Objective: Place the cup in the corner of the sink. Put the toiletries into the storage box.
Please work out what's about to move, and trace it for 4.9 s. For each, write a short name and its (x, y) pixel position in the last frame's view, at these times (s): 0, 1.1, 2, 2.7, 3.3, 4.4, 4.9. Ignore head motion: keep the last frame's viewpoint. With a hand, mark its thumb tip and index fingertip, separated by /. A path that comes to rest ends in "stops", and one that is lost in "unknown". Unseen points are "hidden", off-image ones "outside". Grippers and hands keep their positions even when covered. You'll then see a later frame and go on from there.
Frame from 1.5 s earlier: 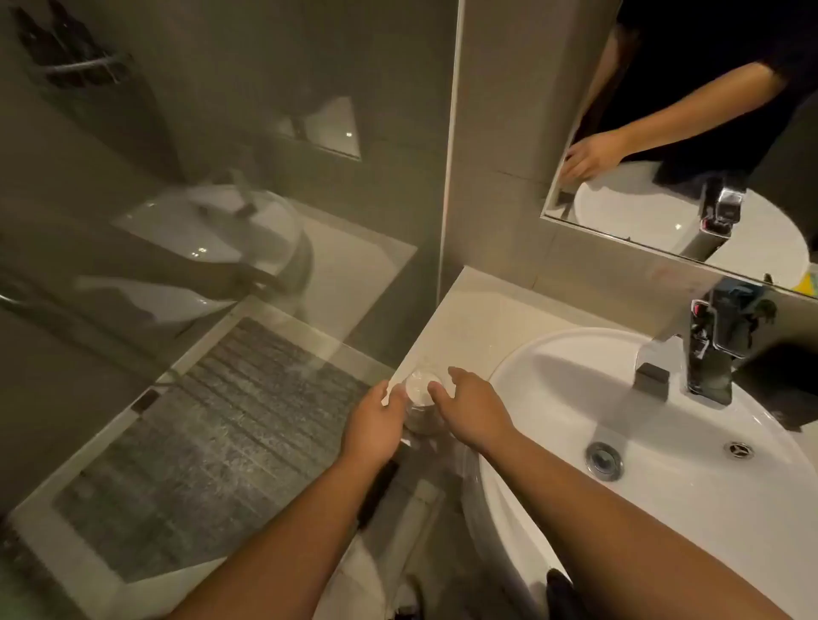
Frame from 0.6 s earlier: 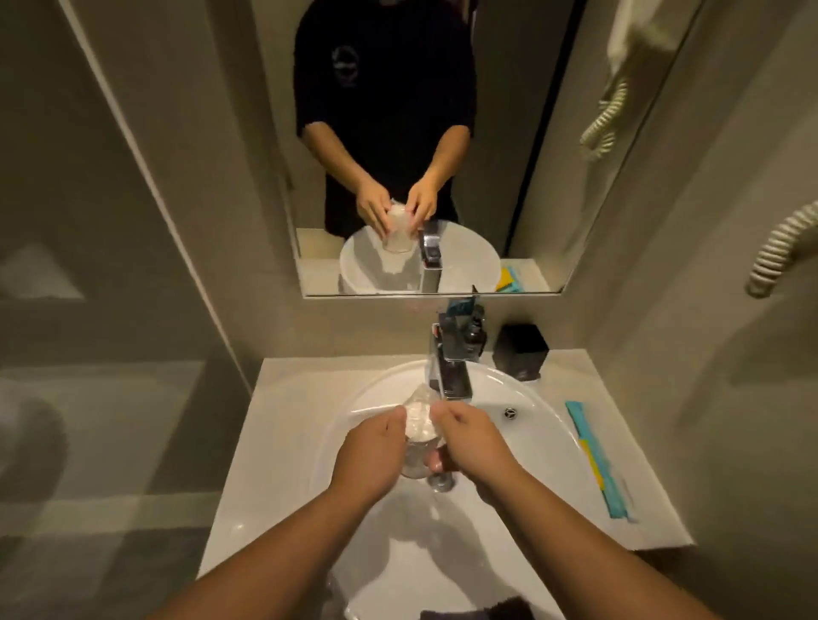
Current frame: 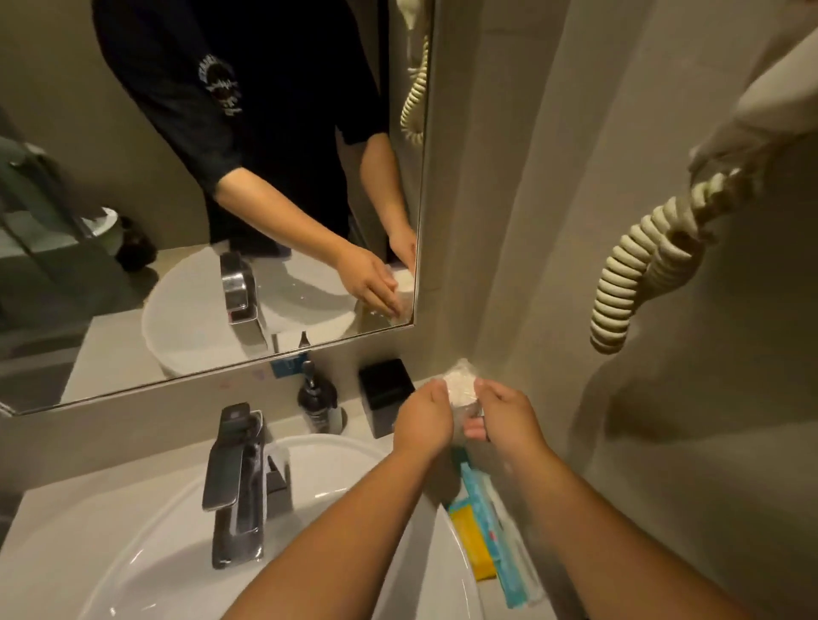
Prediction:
plastic-wrapped white cup: (460, 394) (463, 367) stops
yellow sachet: (472, 541) (472, 541) (486, 503) (437, 363) (397, 367) (389, 394) (389, 394)
small blue sachet: (459, 458) (459, 458) (463, 452) (381, 362) hidden hidden hidden
left hand: (435, 382)/(448, 406) (455, 396)/(453, 402) (458, 453)/(456, 465) (363, 363)/(372, 368) (363, 372)/(361, 360) (460, 458)/(469, 466) unknown
right hand: (479, 384)/(466, 388) (479, 404)/(470, 416) (477, 499)/(479, 495) (440, 365)/(437, 362) (402, 358)/(402, 356) (509, 476)/(507, 491) (492, 501)/(502, 499)

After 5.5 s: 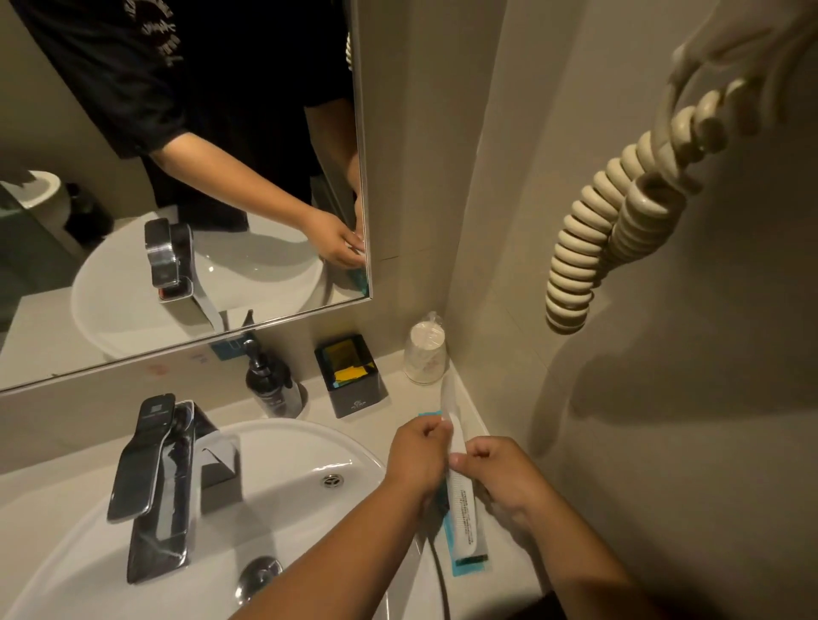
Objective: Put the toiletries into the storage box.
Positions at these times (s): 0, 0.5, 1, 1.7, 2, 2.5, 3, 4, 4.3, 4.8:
long white toiletry packet: (460, 479) (351, 318) (343, 340) (341, 315) stops
long blue toothbrush packet: (449, 518) (449, 518) (449, 518) (449, 518) (449, 518) (446, 499) (385, 351) (346, 321) (349, 338) (349, 349)
left hand: (444, 422)/(460, 431) (344, 311)/(364, 304) (331, 342)/(344, 332) (341, 389)/(322, 367) (406, 462)/(411, 461) (434, 450)/(435, 449) (379, 354)/(388, 349) (334, 334)/(341, 330) (330, 347)/(339, 348) (329, 361)/(334, 355)
right hand: (449, 456)/(461, 472) (360, 334)/(352, 331) (354, 349)/(349, 345) (433, 396)/(421, 399) (465, 469)/(473, 483) (451, 500)/(445, 502) (396, 376)/(393, 377) (355, 339)/(359, 345) (360, 351)/(352, 347) (366, 364)/(364, 346)

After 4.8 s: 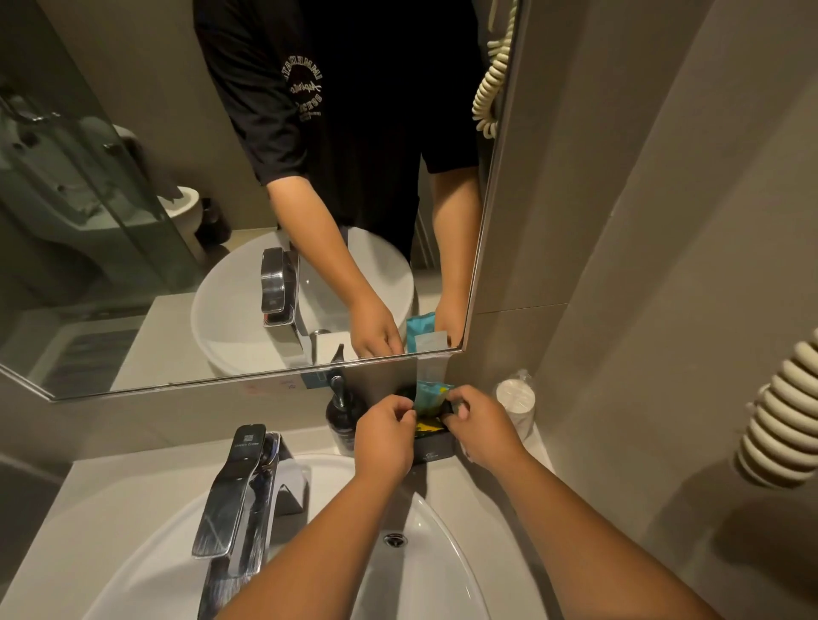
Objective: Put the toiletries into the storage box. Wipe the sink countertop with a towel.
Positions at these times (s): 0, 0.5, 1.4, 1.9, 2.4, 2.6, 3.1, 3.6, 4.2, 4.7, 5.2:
dark blue towel: hidden hidden hidden outside outside outside outside outside (75, 445) (105, 487) (102, 498)
left hand: (409, 408)/(414, 403) (406, 435)/(411, 427) outside/(384, 568) outside outside outside outside outside (28, 480)/(53, 436) (68, 499)/(98, 462) (61, 527)/(95, 478)
right hand: (445, 417)/(445, 396) (454, 426)/(457, 405) (412, 617)/(424, 541) outside outside outside outside outside (152, 544)/(170, 516) (145, 544)/(177, 521) (160, 542)/(178, 518)

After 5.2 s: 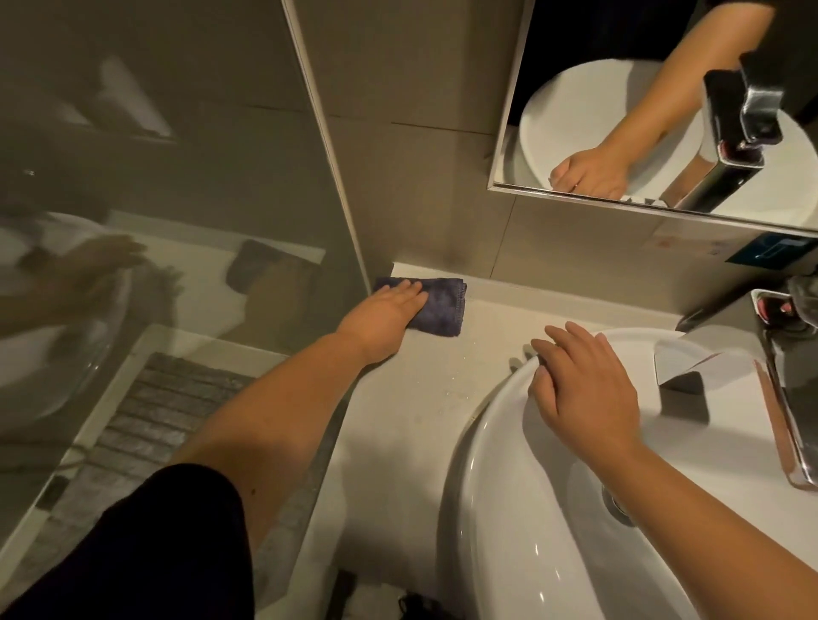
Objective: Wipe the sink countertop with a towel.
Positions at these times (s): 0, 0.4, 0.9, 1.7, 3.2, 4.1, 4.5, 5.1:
dark blue towel: (428, 306) (403, 439) outside (482, 309) (367, 323) (385, 429) (380, 619) (563, 594)
left hand: (396, 318)/(422, 285) (370, 456)/(396, 410) (346, 598)/(371, 595) (455, 321)/(486, 295) (344, 361)/(371, 349) (356, 456)/(382, 409) outside/(358, 618) outside/(560, 591)
right hand: (548, 367)/(540, 349) (549, 368)/(541, 351) (550, 372)/(543, 357) (548, 370)/(541, 353) (548, 377)/(545, 364) (548, 377)/(541, 360) (530, 417)/(537, 386) (606, 575)/(573, 575)

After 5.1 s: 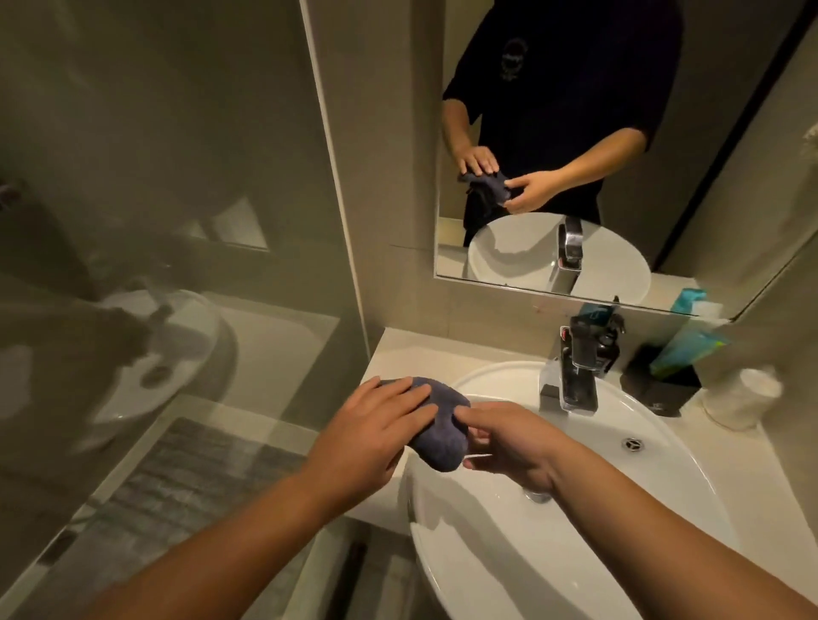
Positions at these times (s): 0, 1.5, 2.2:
dark blue towel: (435, 423) outside outside
left hand: (398, 442)/(428, 409) outside/(507, 600) outside
right hand: (451, 412)/(442, 422) outside outside

